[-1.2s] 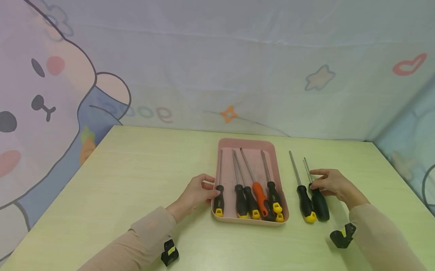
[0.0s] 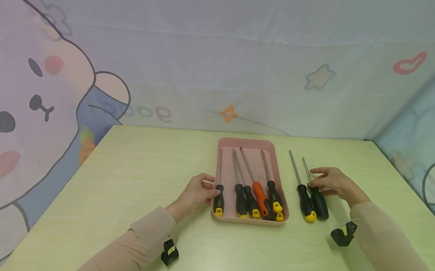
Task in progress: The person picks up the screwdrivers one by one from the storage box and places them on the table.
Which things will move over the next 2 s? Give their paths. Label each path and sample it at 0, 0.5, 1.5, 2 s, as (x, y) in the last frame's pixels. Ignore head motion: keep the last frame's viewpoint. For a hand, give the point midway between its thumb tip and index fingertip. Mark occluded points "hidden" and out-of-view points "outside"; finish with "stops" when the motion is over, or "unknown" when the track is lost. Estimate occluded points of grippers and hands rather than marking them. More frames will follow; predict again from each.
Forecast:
right hand: (303, 176) (305, 170) (277, 156) unknown

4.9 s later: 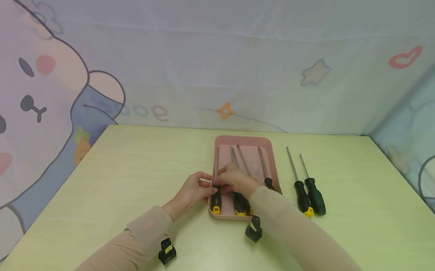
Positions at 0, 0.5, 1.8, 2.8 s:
slim black and yellow screwdriver: (217, 184) (217, 183) (225, 177) hidden
right hand: (215, 176) (214, 175) (221, 167) unknown

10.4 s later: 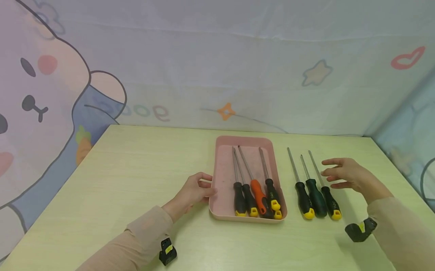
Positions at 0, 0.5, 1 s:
right hand: (314, 166) (294, 159) unknown

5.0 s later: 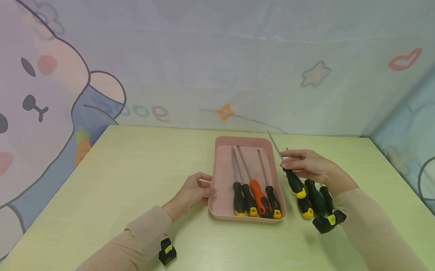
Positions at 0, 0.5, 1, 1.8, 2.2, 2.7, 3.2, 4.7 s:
black and yellow screwdriver: (285, 167) (303, 167) (321, 168) (337, 181) (341, 187) (340, 190) stops
right hand: (276, 157) (290, 157) (306, 159) (320, 173) (328, 180) (327, 183) (327, 184) (293, 170)

